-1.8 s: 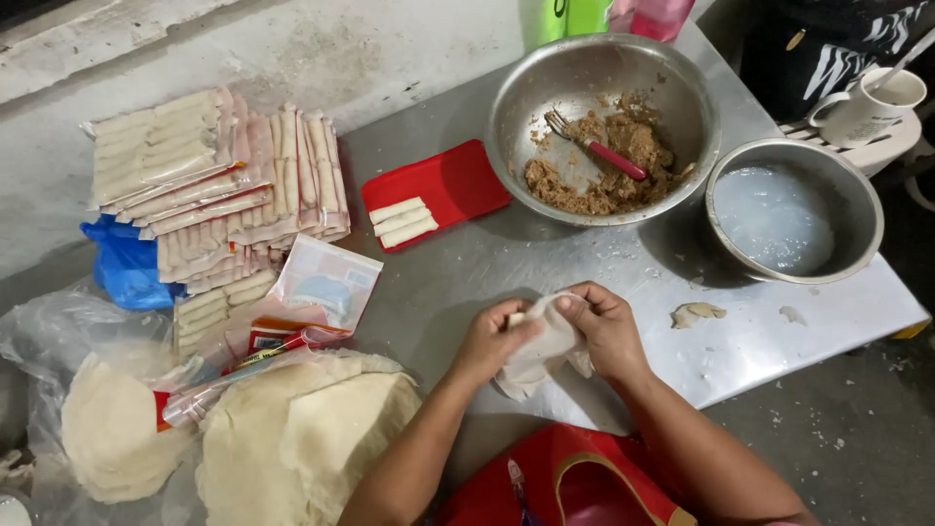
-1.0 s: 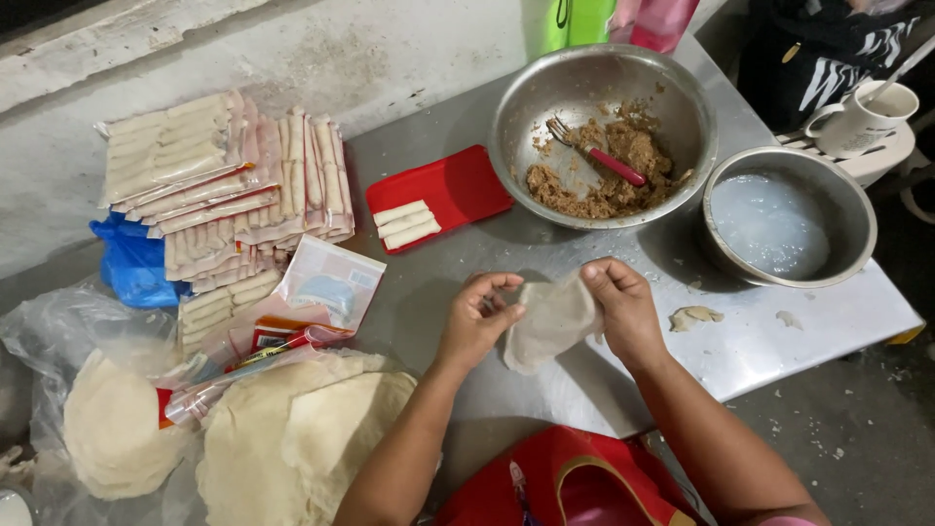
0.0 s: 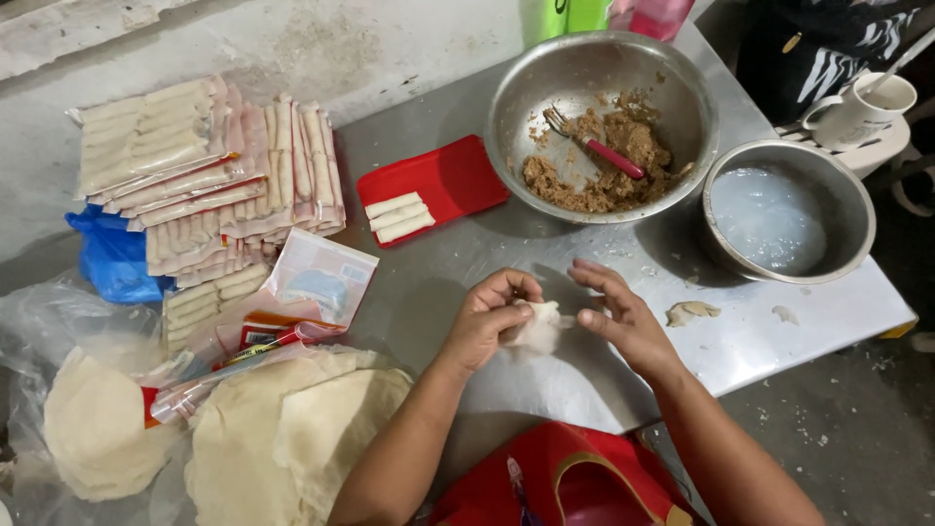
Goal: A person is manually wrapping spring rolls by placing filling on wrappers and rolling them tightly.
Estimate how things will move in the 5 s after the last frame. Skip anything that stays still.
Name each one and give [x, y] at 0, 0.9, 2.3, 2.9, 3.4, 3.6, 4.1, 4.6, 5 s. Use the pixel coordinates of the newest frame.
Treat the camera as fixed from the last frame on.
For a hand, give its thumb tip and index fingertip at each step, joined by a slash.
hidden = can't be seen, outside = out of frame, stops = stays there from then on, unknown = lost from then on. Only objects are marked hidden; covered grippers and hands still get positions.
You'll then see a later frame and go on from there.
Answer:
thin spring roll wrapper: [535, 329] [518, 344] [497, 332] [479, 332] [484, 323] stops
red-handled fork: [595, 145] [595, 145] [595, 145] [595, 145] [595, 145] [595, 145] [580, 140] [580, 128] [589, 167]
left hand: [533, 310]/[537, 291] [530, 332]/[524, 266] [477, 312]/[487, 285] [446, 312]/[440, 291] [450, 357]/[443, 359] [427, 370]/[423, 379] [484, 393]/[488, 367] [496, 399]/[496, 388] [487, 394]/[491, 390]
right hand: [574, 312]/[571, 272] [534, 329]/[535, 311] [514, 312]/[506, 309] [488, 334]/[488, 292] [468, 355]/[453, 323] [466, 360]/[455, 322] [590, 156]/[581, 151] [627, 143]/[589, 111] [630, 160]/[583, 167]

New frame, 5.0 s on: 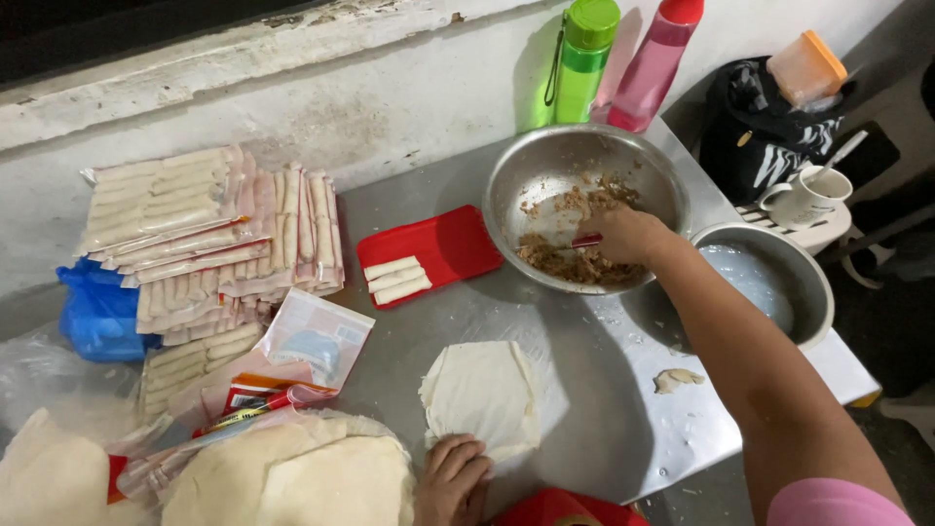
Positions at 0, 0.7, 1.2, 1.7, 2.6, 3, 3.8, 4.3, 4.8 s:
red-handled fork: [579, 243] [521, 402] [536, 414] [530, 402] [572, 325] [608, 242] [594, 222] stops
left hand: [484, 469]/[488, 464] [479, 456]/[488, 458] [470, 465]/[486, 460] [477, 462]/[486, 460] [474, 447]/[481, 450] [478, 462]/[485, 464] [483, 399]/[480, 400] [495, 438]/[498, 422] [497, 422]/[502, 408]
right hand: [618, 240]/[573, 243] [551, 403]/[525, 395] [565, 411]/[533, 408] [566, 399]/[530, 393] [597, 347]/[577, 330] [655, 249]/[630, 220] [522, 406]/[521, 401] [512, 427]/[514, 427] [518, 441]/[530, 424]

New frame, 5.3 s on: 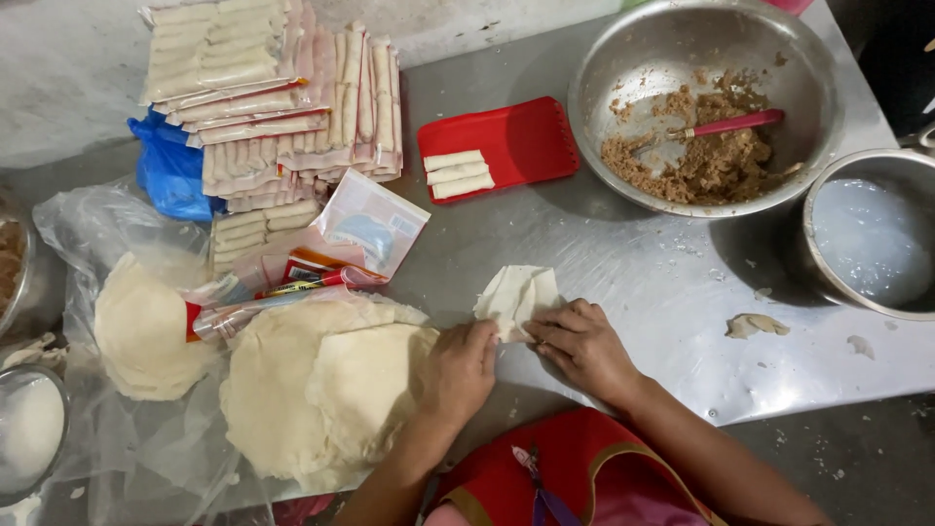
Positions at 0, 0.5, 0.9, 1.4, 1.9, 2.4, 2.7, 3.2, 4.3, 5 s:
thin spring roll wrapper: [519, 304] [534, 303] [534, 301] [521, 294] [529, 301] [529, 299] [532, 301] [533, 302] [527, 288] [535, 282]
left hand: [493, 341]/[493, 330] [534, 346]/[537, 315] [538, 348]/[526, 303] [523, 355]/[535, 325] [535, 358]/[536, 316] [518, 315]/[517, 315] [530, 321]/[531, 314] [520, 293]/[520, 291] [511, 272]/[509, 270] [513, 281]/[517, 247]
right hand: [536, 343]/[531, 330] [747, 289]/[775, 248] [808, 292]/[836, 264] [538, 327]/[526, 278] [540, 288]/[541, 251] [545, 318]/[549, 308] [536, 329]/[542, 314] [542, 292]/[549, 288] [543, 269]/[545, 268] [671, 273]/[668, 242]

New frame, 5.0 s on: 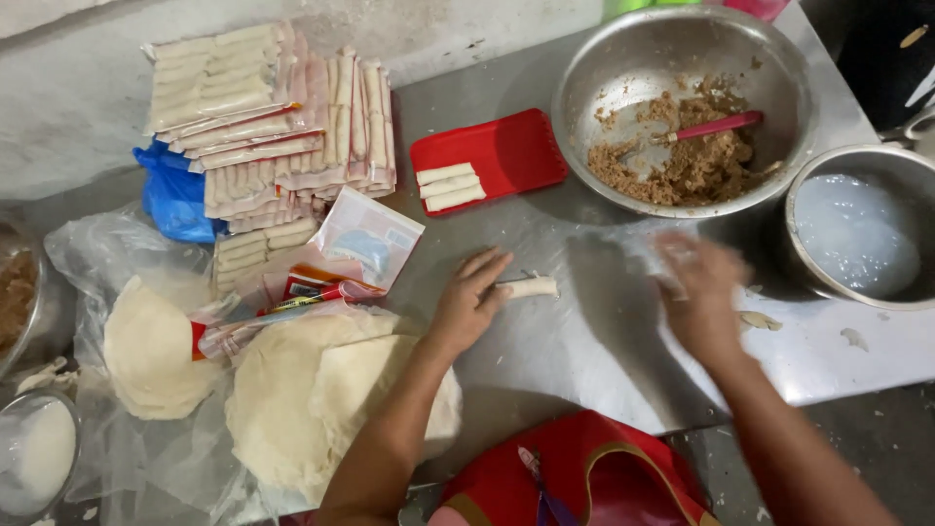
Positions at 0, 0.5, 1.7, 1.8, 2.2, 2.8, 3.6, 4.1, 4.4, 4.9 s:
thin spring roll wrapper: [527, 288] [541, 292] [450, 159] [441, 157] stops
small stack of round wrappers: [374, 394] [374, 394] [374, 394] [374, 394] [374, 394] [409, 394] [544, 265] [548, 281] [541, 293] [519, 317]
thin spring roll wrapper: hidden hidden hidden hidden hidden hidden hidden [520, 307] [521, 293] [544, 306]
left hand: [507, 288]/[509, 254] [520, 292]/[523, 280] [429, 164]/[428, 154] [420, 153]/[423, 145] [415, 156]/[427, 154] [426, 345]/[423, 333] [491, 310]/[486, 288] [504, 318]/[501, 293] [502, 326]/[506, 300] [503, 286]/[503, 278]
right hand: [659, 274]/[654, 243] [716, 271]/[743, 233] [557, 263]/[575, 217] [562, 262]/[575, 218] [567, 258]/[575, 218] [511, 345]/[501, 291] [548, 317]/[554, 275] [536, 304]/[532, 302] [521, 311]/[534, 260] [548, 269]/[539, 282]

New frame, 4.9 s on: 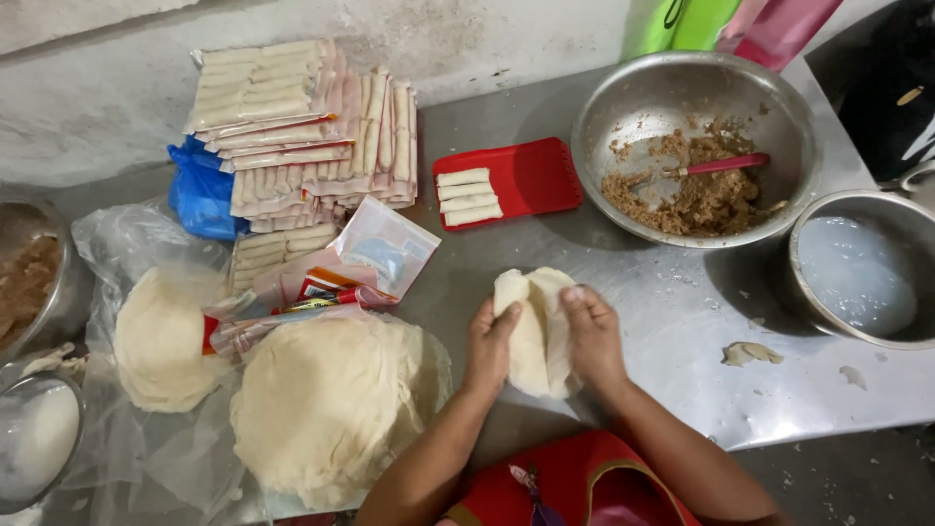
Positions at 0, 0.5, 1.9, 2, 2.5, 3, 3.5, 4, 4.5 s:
red-handled fork: [690, 169] [690, 169] [677, 177] [678, 175] [772, 156] [770, 220] [746, 224] [574, 341] [567, 352]
small stack of round wrappers: [535, 332] [476, 342] [369, 351] stops
thin spring roll wrapper: [557, 324] [580, 322] [538, 323] stops
left hand: [521, 301]/[520, 294] [439, 313]/[440, 302] [493, 372]/[517, 375] [503, 357]/[524, 357] [622, 212]/[590, 181] [620, 245]/[586, 203] [595, 208]/[563, 175] [493, 358]/[496, 301] [492, 358]/[496, 300]
right hand: [566, 287]/[557, 299] [643, 282]/[629, 285] [688, 178]/[674, 171] [711, 185]/[679, 167] [801, 157]/[764, 139] [824, 221]/[807, 239] [773, 212]/[747, 223] [591, 344]/[569, 335] [588, 351]/[572, 351]

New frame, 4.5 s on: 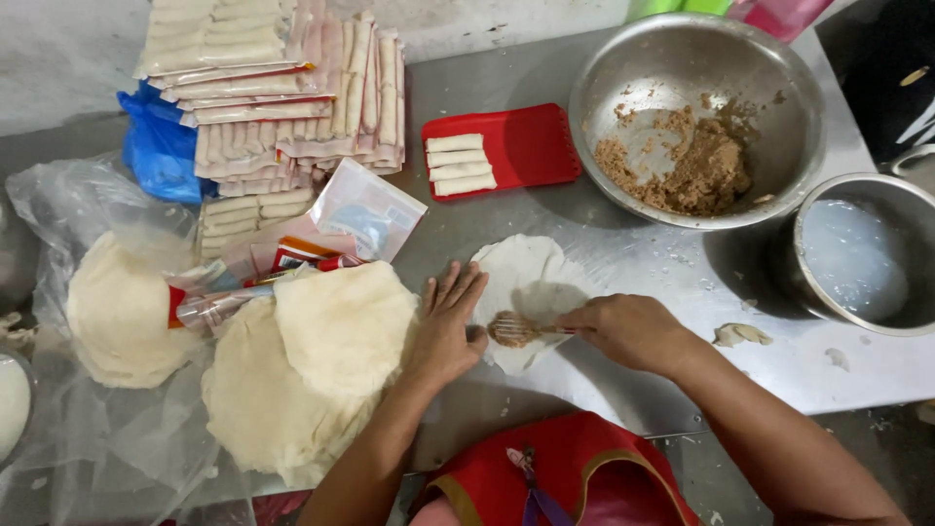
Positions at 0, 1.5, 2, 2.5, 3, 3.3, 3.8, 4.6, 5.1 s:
red-handled fork: [557, 330] [684, 171] stops
left hand: [478, 334]/[484, 275] [519, 300]/[521, 291] [539, 348]/[548, 332] [540, 334]/[543, 328] [509, 334]/[521, 329] [518, 335]/[536, 311] [516, 337]/[533, 319] [514, 345]/[518, 289] [527, 311]/[529, 302]
right hand: [580, 331]/[562, 330] [575, 308]/[567, 306] [558, 329]/[554, 318] [559, 331]/[561, 314] [537, 341]/[530, 327] [761, 294]/[793, 256] [706, 304]/[727, 264] [531, 330]/[539, 292] [528, 324]/[534, 301]

